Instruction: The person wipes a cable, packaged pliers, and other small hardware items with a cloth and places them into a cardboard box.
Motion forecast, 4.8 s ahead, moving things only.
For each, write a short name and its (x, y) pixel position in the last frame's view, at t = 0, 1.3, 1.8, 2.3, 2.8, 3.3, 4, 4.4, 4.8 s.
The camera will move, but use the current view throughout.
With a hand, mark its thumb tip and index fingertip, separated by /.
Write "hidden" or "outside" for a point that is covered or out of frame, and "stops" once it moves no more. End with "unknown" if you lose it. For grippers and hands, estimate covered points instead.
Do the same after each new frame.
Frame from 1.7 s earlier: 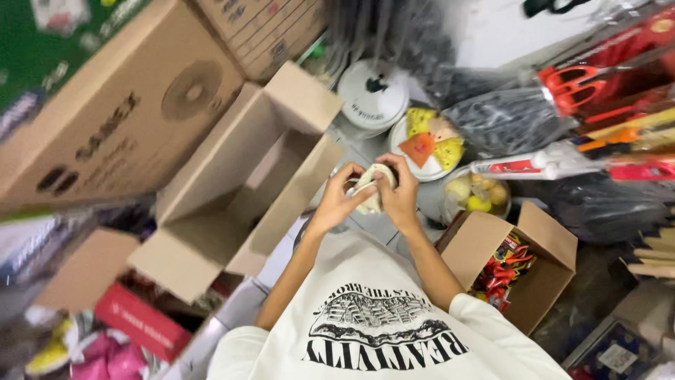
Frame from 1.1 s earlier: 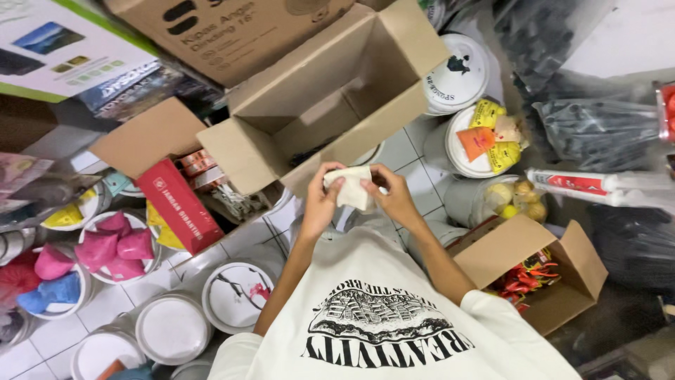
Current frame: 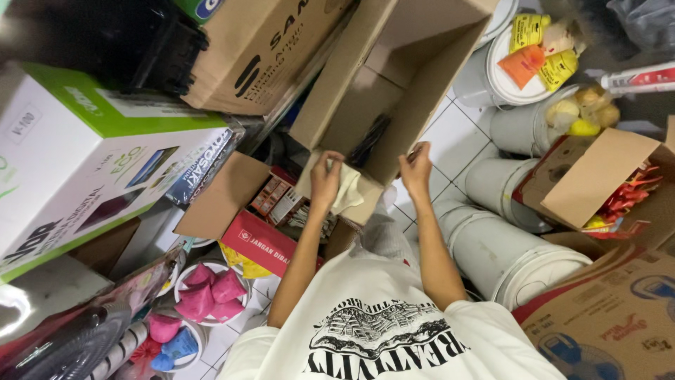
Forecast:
cream wiping cloth: (346, 189) (380, 102) (376, 101) (398, 67) (384, 109) (459, 157) (569, 226) (571, 243) (581, 233)
long open cardboard box: (388, 90) (409, 90) stops
bagged black cable with blue plugs: (370, 139) (403, 103) (391, 101) (419, 61) (472, 101) (513, 154) (581, 178) (577, 197) (571, 211)
bagged black cable with blue plugs: (365, 141) (400, 103) (388, 101) (415, 59) (460, 102) (504, 152) (569, 176) (565, 190) (556, 208)
left hand: (338, 160)/(341, 157) (377, 96)/(373, 92) (371, 92)/(368, 88) (393, 57)/(399, 52) (441, 107)/(442, 88) (493, 167)/(481, 180) (565, 186)/(558, 205) (549, 212)/(550, 197) (549, 213)/(547, 215)
right hand: (402, 154)/(415, 149) (389, 95)/(403, 97) (381, 102)/(396, 103) (399, 66)/(411, 64) (458, 103)/(481, 84) (514, 185)/(524, 161) (576, 226)/(583, 223) (563, 241)/(584, 236) (580, 220)/(602, 221)

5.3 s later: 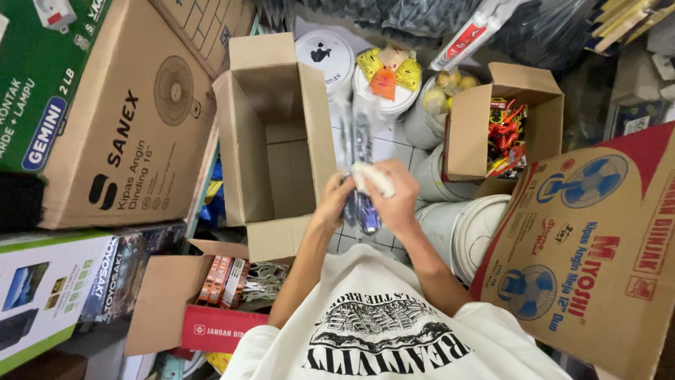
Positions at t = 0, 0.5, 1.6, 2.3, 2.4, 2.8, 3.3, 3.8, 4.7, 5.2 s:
cream wiping cloth: (372, 179) (369, 191) (376, 186) (396, 171) (399, 169) (410, 161) (408, 158) (415, 172) (410, 139) (356, 209)
bagged black cable with blue plugs: (364, 164) (356, 154) (360, 190) (385, 189) (385, 189) (361, 178) (370, 191) (363, 198) (366, 192) (322, 165)
bagged black cable with blue plugs: (349, 164) (343, 154) (348, 192) (358, 184) (358, 186) (334, 179) (354, 190) (345, 196) (347, 186) (303, 171)
left hand: (356, 173)/(362, 170) (347, 172)/(354, 168) (355, 197)/(365, 199) (373, 202)/(371, 194) (367, 209)/(373, 199) (357, 199)/(357, 189) (367, 215)/(365, 206) (354, 225)/(352, 217) (360, 212)/(357, 214) (331, 186)/(330, 180)
right hand: (367, 175)/(375, 167) (361, 185)/(370, 177) (373, 180)/(383, 173) (376, 174)/(381, 172) (377, 174)/(382, 170) (419, 156)/(420, 140) (398, 153)/(411, 147) (415, 165)/(413, 160) (427, 117)/(434, 115) (349, 211)/(349, 198)

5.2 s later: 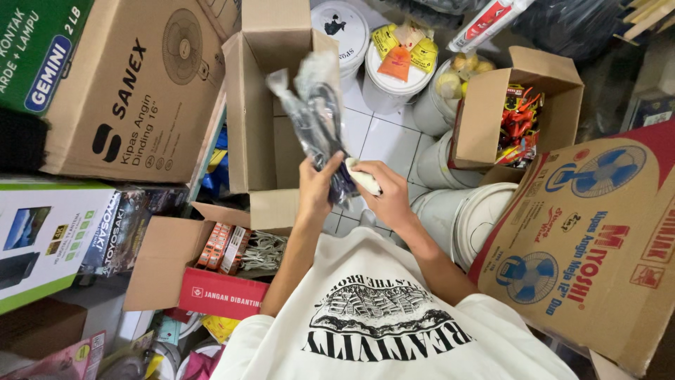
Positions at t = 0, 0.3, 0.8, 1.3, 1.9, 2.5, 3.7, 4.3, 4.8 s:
cream wiping cloth: (363, 178) (374, 162) (385, 168) (363, 186) (364, 184) (389, 164) (388, 159) (393, 150) (402, 151)
bagged black cable with blue plugs: (330, 132) (344, 128) (324, 125) (333, 133) (319, 124) (364, 145) (358, 186) (355, 186) (356, 177)
bagged black cable with blue plugs: (311, 137) (323, 133) (303, 133) (310, 127) (296, 127) (338, 140) (349, 189) (346, 192) (335, 163)
left hand: (339, 155)/(337, 150) (354, 158)/(350, 148) (334, 153)/(339, 147) (344, 152)/(349, 145) (334, 146)/(339, 136) (362, 161)/(364, 160) (366, 193)/(366, 184) (361, 196)/(363, 185) (349, 170)/(354, 182)
right hand: (355, 180)/(357, 166) (362, 161)/(367, 149) (383, 162)/(385, 154) (356, 180)/(360, 170) (357, 180)/(362, 170) (380, 160)/(387, 150) (380, 157)/(386, 143) (393, 142)/(395, 134) (409, 146)/(408, 141)

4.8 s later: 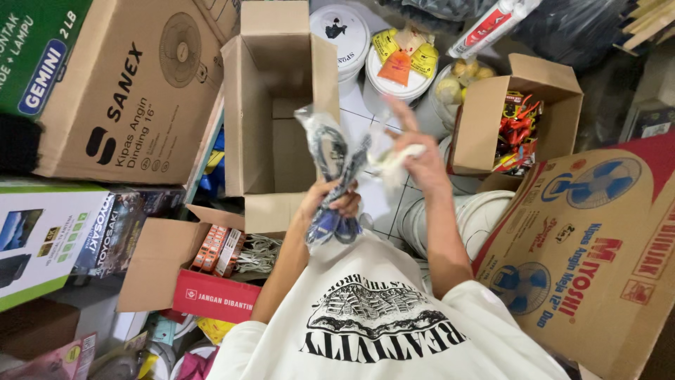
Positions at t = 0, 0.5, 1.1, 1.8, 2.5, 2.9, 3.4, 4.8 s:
cream wiping cloth: (393, 161) (440, 135) (460, 107) outside outside outside outside outside
bagged black cable with blue plugs: (349, 185) (353, 182) (421, 117) (406, 7) outside outside outside outside
bagged black cable with blue plugs: (328, 171) (330, 169) (346, 112) outside outside outside outside hidden
left hand: (342, 178)/(347, 190) (340, 180)/(340, 193) (365, 103)/(374, 107) outside outside outside outside unknown
right hand: (401, 157)/(400, 151) (446, 102)/(436, 91) (447, 92)/(448, 92) outside outside outside outside unknown

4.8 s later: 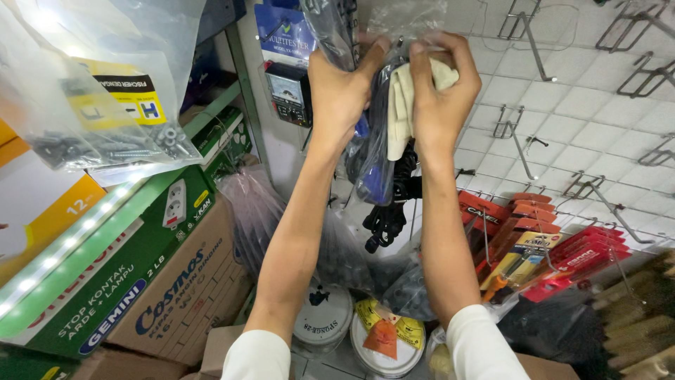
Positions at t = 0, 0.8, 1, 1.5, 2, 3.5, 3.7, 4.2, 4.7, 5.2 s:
cream wiping cloth: (411, 100) (392, 132) (391, 133) (392, 130) (391, 140) outside outside (401, 360) outside outside
bagged black cable with blue plugs: (383, 121) (396, 96) (396, 95) (389, 90) (391, 102) hidden hidden hidden hidden hidden
bagged black cable with blue plugs: (337, 37) (379, 52) (376, 54) (371, 55) (360, 85) outside outside outside outside outside
left hand: (386, 44)/(382, 48) (385, 72)/(382, 40) (386, 66)/(384, 34) (384, 71)/(375, 44) (385, 76)/(365, 60) outside/(389, 357) outside/(385, 359) outside/(375, 364) outside/(377, 375) outside/(357, 373)
right hand: (414, 45)/(426, 35) (388, 103)/(411, 52) (385, 98)/(411, 54) (380, 104)/(409, 29) (380, 112)/(416, 57) outside/(405, 378) (395, 377)/(404, 370) (395, 345)/(406, 344) (391, 364)/(404, 361) outside

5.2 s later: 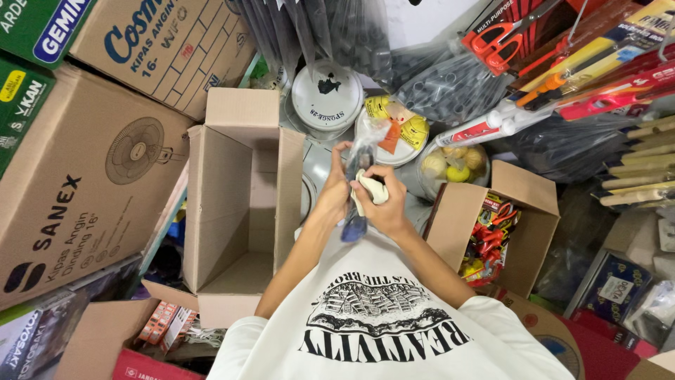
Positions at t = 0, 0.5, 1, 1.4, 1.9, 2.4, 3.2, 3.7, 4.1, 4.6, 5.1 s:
cream wiping cloth: (370, 190) (365, 171) (361, 170) (403, 156) (413, 144) (388, 152) (349, 185) (346, 186) (349, 186) (383, 181) (372, 171)
bagged black cable with blue plugs: (360, 177) (355, 161) (351, 173) (359, 181) (356, 187) (354, 177) (335, 136) (319, 131) (313, 134) (296, 123) (335, 125)
left hand: (359, 176)/(357, 148) (347, 155)/(359, 159) (346, 152)/(356, 144) (351, 161)/(367, 167) (349, 173)/(364, 181) (363, 168)/(370, 178) (325, 139)/(339, 136) (314, 138)/(324, 128) (313, 144)/(322, 135) (286, 130)/(297, 122) (349, 138)/(345, 119)
right hand: (354, 183)/(367, 174) (358, 168)/(365, 152) (358, 167)/(363, 154) (407, 139)/(414, 132) (422, 124)/(417, 118) (388, 135)/(392, 130) (347, 193)/(346, 179) (343, 191)/(343, 175) (346, 194)/(346, 178) (379, 169)/(381, 160) (360, 165)/(366, 158)

